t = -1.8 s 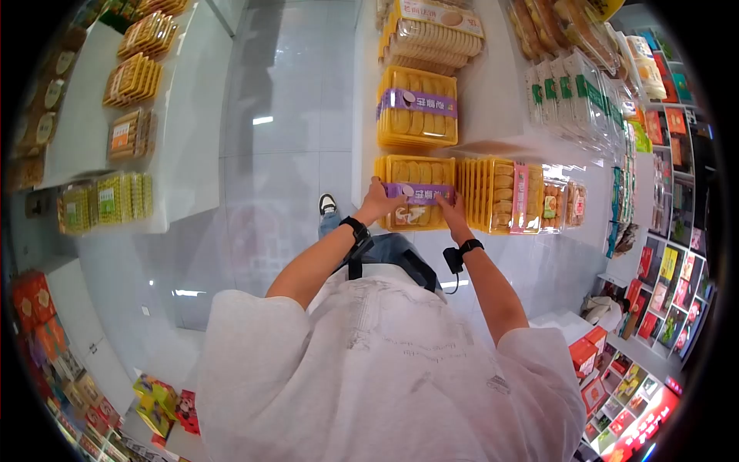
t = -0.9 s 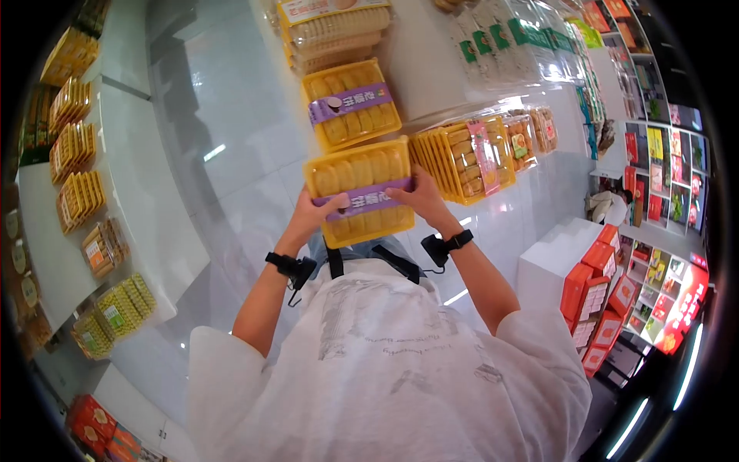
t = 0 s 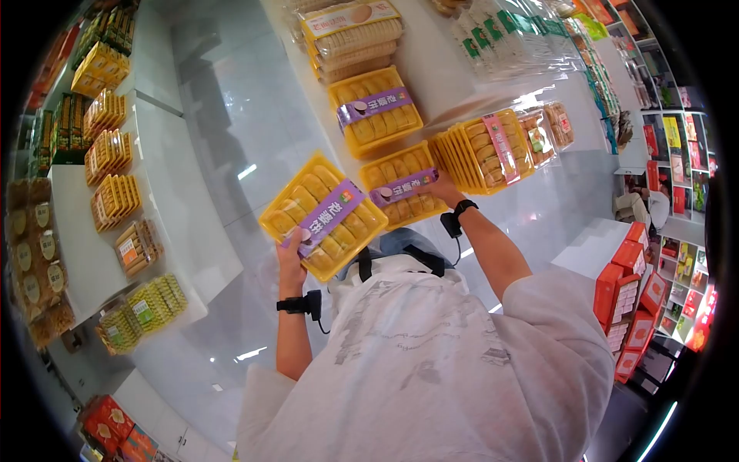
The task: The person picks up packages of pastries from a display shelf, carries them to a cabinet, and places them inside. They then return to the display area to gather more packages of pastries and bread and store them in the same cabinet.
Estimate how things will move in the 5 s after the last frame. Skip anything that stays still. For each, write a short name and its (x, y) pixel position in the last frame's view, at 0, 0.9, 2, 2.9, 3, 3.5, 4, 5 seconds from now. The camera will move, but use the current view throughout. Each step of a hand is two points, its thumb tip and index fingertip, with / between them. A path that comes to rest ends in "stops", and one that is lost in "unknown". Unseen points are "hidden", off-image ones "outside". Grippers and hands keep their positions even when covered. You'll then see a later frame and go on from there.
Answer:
yellow pastry tray with purple label: (324, 216) (308, 190) hidden hidden hidden hidden hidden hidden
yellow pastry tray with purple label: (404, 187) (381, 203) (325, 214) (313, 206) (322, 202) (300, 191) hidden hidden
yellow pastry tray with purple label: hidden hidden (401, 187) (447, 181) (446, 179) (380, 199) (373, 208) (361, 223)
left hand: (298, 226)/(296, 215) (304, 197)/(329, 183) (288, 228)/(295, 214) (279, 221)/(288, 206) (288, 215)/(297, 202) (319, 205)/(323, 187) (306, 202)/(323, 185) (298, 235)/(319, 214)
right hand: (416, 186)/(424, 169) (414, 195)/(414, 177) (409, 189)/(435, 175) (479, 184)/(476, 167) (485, 181)/(481, 164) (419, 199)/(427, 171) (409, 210)/(417, 167) (441, 179)/(431, 166)

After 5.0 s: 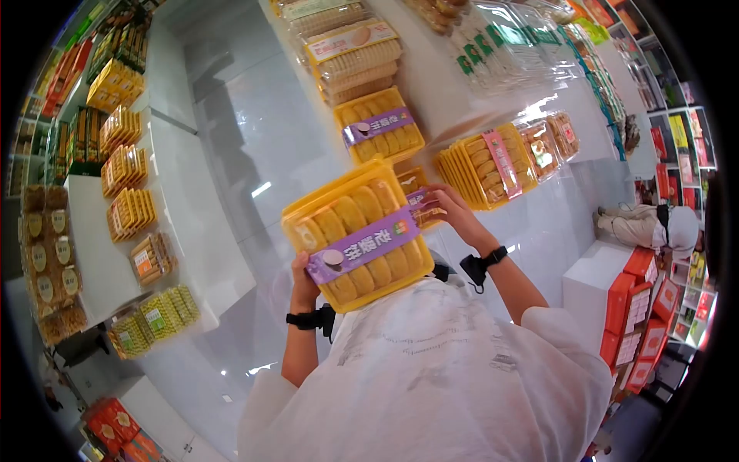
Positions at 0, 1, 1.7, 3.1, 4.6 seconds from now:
yellow pastry tray with purple label: (361, 240) (330, 251) (382, 223) hidden hidden
yellow pastry tray with purple label: (416, 200) (402, 206) (458, 244) (553, 322) (634, 155)
left hand: (302, 251)/(323, 231) (271, 268)/(290, 253) (403, 188)/(406, 186) (548, 291)/(551, 303) (632, 138)/(621, 135)
right hand: (437, 197)/(429, 184) (410, 211)/(417, 192) (466, 260)/(481, 251) (567, 341)/(570, 331) (641, 158)/(634, 153)

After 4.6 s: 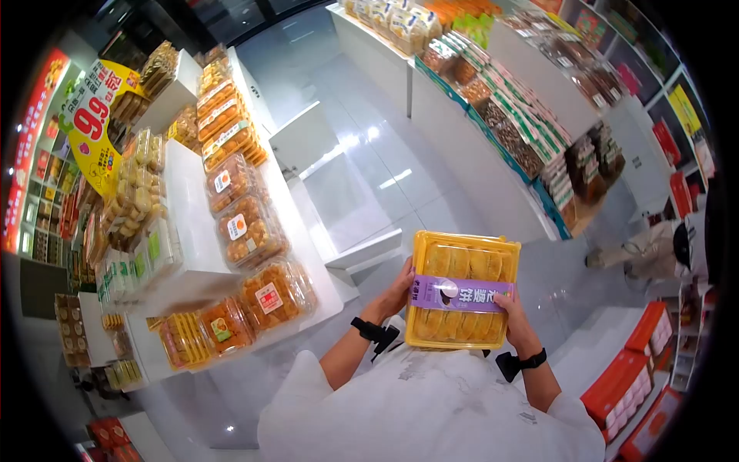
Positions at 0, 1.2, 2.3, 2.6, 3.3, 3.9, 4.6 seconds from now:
yellow pastry tray with purple label: (462, 292) (378, 91) (304, 178) (294, 184) (295, 183) (286, 178) (277, 170)
left hand: (411, 269)/(424, 252) (350, 98)/(348, 110) (285, 193)/(294, 197) (276, 195)/(282, 199) (279, 197)/(283, 198) (281, 188)/(283, 190) (265, 171)/(268, 173)
right hand: (493, 294)/(495, 273) (388, 75)/(382, 78) (306, 162)/(311, 166) (297, 170)/(300, 175) (299, 173)/(306, 171) (292, 176)/(300, 175) (279, 169)/(286, 168)

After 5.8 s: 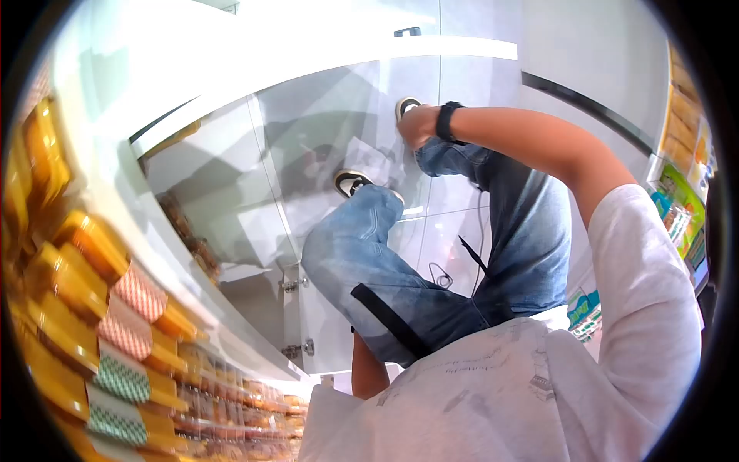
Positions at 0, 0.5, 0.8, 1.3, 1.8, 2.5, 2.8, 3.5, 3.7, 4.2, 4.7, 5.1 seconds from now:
left hand: (359, 272)/(363, 278) (316, 329)/(330, 345) (341, 416)/(355, 421) (404, 451)/(417, 448) (423, 429)/(431, 426) (357, 435)/(364, 435) (319, 441)/(326, 441) (218, 426)/(222, 427) (191, 419)/(195, 419) (132, 399)/(136, 399) (85, 370)/(90, 371) (62, 355)/(67, 356)
right hand: (420, 140)/(419, 132) (487, 146)/(491, 145) (538, 261)/(553, 259) (461, 376)/(463, 367) (429, 420)/(429, 415) (352, 414)/(350, 409) (300, 418)/(302, 415) (232, 409)/(234, 406) (212, 400)/(215, 397) (148, 386)/(151, 383) (116, 396)/(119, 395) (100, 392)/(105, 387)

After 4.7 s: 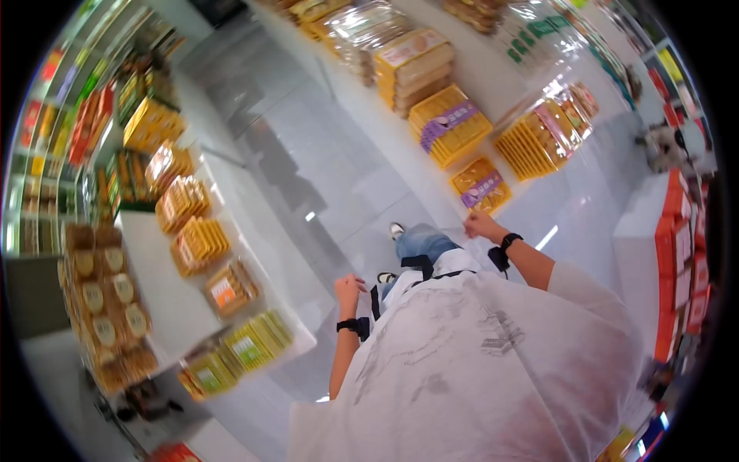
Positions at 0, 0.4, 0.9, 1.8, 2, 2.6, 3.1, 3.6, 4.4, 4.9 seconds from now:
yellow pastry tray with purple label: (449, 122) (449, 122) (452, 116) (398, 106) (377, 104) (368, 110) (369, 98) hidden hidden hidden
yellow pastry tray with purple label: hidden hidden hidden (457, 113) (452, 116) (456, 111) (436, 93) (422, 99) (381, 95) (365, 88)
yellow pastry tray with purple label: hidden hidden hidden hidden hidden hidden (461, 45) (461, 45) (454, 114) (453, 102)
left hand: (352, 273)/(362, 280) (338, 179)/(344, 192) (362, 113)/(363, 123) (376, 89)/(391, 91) (352, 89)/(368, 91) (340, 94)/(353, 96) (375, 82)/(391, 93) (383, 79)/(406, 95) (349, 75)/(363, 82) (331, 76)/(344, 79)
right hand: (464, 220)/(466, 224) (462, 136)/(463, 146) (456, 133)/(460, 138) (463, 134)/(467, 146) (456, 127)/(468, 142) (475, 127)/(477, 128) (470, 115)/(475, 114) (449, 118)/(468, 120) (450, 138)/(457, 149) (465, 126)/(464, 126)

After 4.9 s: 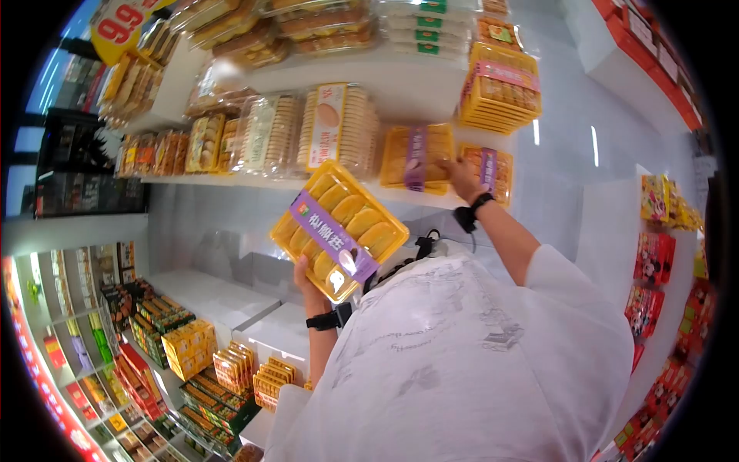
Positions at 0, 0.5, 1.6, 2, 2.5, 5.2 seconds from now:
yellow pastry tray with purple label: (417, 158) (435, 183) (369, 218) (362, 217) (359, 220) hidden
yellow pastry tray with purple label: hidden hidden (420, 152) (420, 152) (420, 152) (363, 216)
left hand: (303, 256)/(310, 234) (328, 241)/(338, 219) (311, 228)/(337, 214) (300, 234)/(321, 213) (279, 226)/(308, 208) unknown
right hand: (440, 159)/(438, 155) (491, 178)/(484, 154) (406, 226)/(411, 185) (395, 228)/(400, 169) (398, 232)/(389, 166) (419, 223)/(438, 185)

